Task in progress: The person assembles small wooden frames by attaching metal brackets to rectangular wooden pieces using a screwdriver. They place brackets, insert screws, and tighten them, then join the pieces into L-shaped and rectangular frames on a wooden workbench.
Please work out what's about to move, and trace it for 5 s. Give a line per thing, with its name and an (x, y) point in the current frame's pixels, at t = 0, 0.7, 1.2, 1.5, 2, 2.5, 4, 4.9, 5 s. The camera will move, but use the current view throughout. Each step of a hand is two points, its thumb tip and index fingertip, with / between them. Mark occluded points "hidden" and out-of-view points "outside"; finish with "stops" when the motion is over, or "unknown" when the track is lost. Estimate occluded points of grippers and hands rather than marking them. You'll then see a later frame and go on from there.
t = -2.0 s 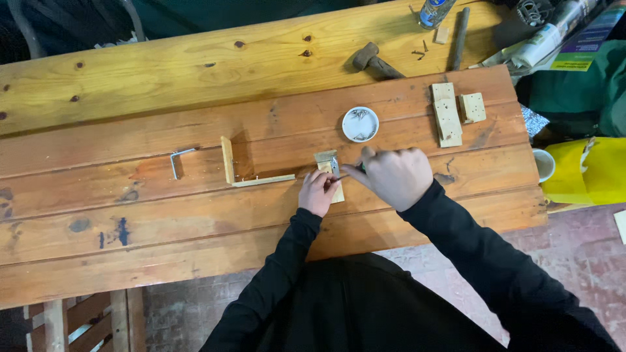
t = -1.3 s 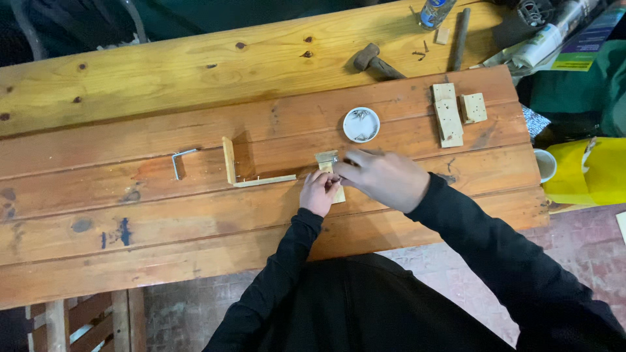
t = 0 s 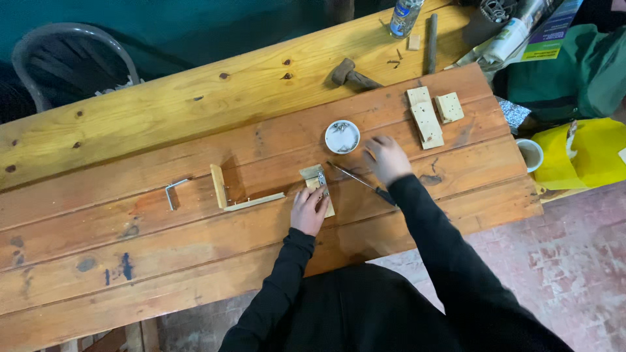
screwdriver with black and green handle: (372, 188) (372, 188) (372, 188) (372, 188) (372, 188) (369, 185) (334, 176) (320, 169) (317, 172)
right hand: (364, 153)/(367, 149) (347, 134)/(345, 129) (327, 183)/(326, 179) (323, 181)/(323, 179) (320, 181)/(326, 178) (375, 206)/(378, 181) (329, 174)/(337, 166) (317, 165)/(322, 160) (309, 173)/(328, 169)

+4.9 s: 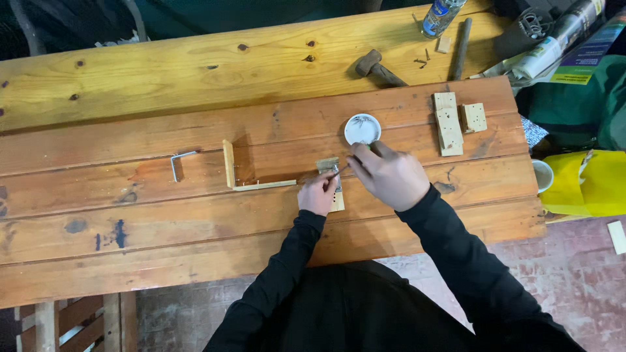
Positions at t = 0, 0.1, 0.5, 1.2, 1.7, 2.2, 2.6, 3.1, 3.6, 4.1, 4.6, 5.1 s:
screwdriver with black and green handle: (356, 162) (354, 166) (354, 170) (360, 163) (351, 165) (353, 169) (373, 168) (398, 189) (386, 181) (389, 177) stops
short L-shaped wooden assembly with bracket: (333, 180) (332, 181) (332, 181) (332, 180) (332, 180) (332, 181) (332, 181) (334, 181) (333, 181) (334, 178) (342, 179) (313, 156)
left hand: (336, 179)/(334, 178) (336, 179)/(336, 175) (336, 180)/(336, 175) (337, 180)/(333, 175) (335, 179)/(332, 175) (335, 181)/(332, 177) (335, 180)/(332, 176) (333, 194)/(329, 180) (348, 215)/(318, 182) (347, 213)/(320, 191) (334, 215)/(326, 195) (312, 199)/(305, 183)
right hand: (352, 158)/(359, 153) (343, 165)/(364, 164) (351, 174)/(353, 166) (348, 154)/(379, 159) (336, 170)/(357, 163) (347, 168)/(367, 172) (386, 150)/(410, 166) (414, 205)/(425, 196) (387, 190)/(401, 179) (343, 170)/(339, 155) (356, 182)/(358, 176) (328, 158)/(332, 152)

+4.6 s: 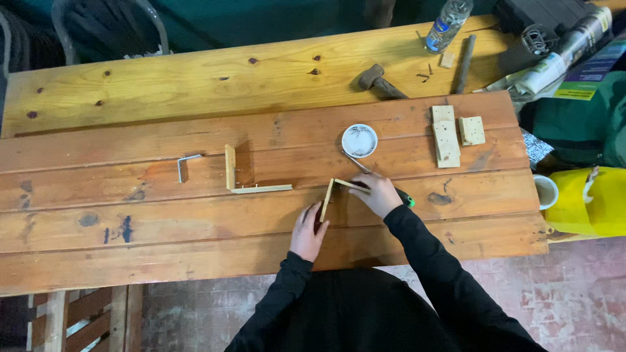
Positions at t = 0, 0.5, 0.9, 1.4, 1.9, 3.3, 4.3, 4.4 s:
short L-shaped wooden assembly with bracket: (335, 186) (307, 162) (243, 131) (238, 136) (232, 136) (238, 128) stops
rectangular wooden piece with holes: (446, 140) (446, 140) (446, 140) (446, 140) (446, 140) (446, 140) (347, 188) (339, 197)
left hand: (327, 221)/(320, 201) (304, 204)/(298, 188) (239, 157)/(228, 145) (217, 157)/(216, 149) (230, 149)/(228, 142) (226, 167)/(225, 156) (331, 200)/(324, 188) (320, 208)/(315, 202)
right hand: (349, 189)/(351, 183) (322, 165)/(327, 159) (260, 128)/(269, 121) (249, 128)/(253, 120) (241, 128)/(244, 122) (313, 124)/(317, 113) (357, 207)/(359, 195) (350, 211)/(350, 195)

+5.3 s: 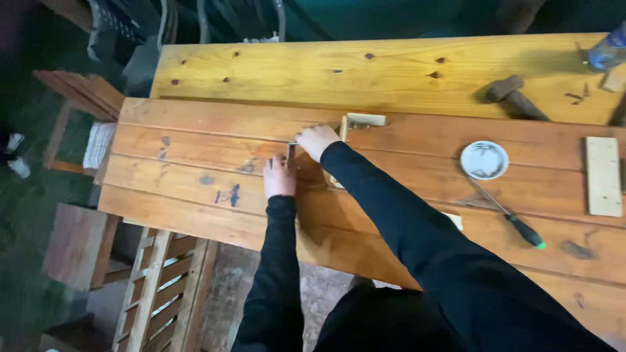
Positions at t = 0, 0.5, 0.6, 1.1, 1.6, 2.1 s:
rectangular wooden piece with holes: (452, 221) (452, 221) (452, 221) (452, 221) (457, 223) (466, 229)
metal L-bracket: (291, 146) (293, 143) (303, 143) (417, 224) (424, 224) (436, 212)
left hand: (296, 164)/(291, 161) (288, 156)/(284, 158) (303, 163)/(292, 154) (409, 229)/(413, 220) (415, 226)/(420, 212) (429, 217)/(427, 204)
right hand: (303, 144)/(303, 144) (307, 136)/(310, 141) (320, 145)/(326, 143) (433, 226)/(444, 226) (438, 229)/(444, 224) (438, 222)/(441, 214)

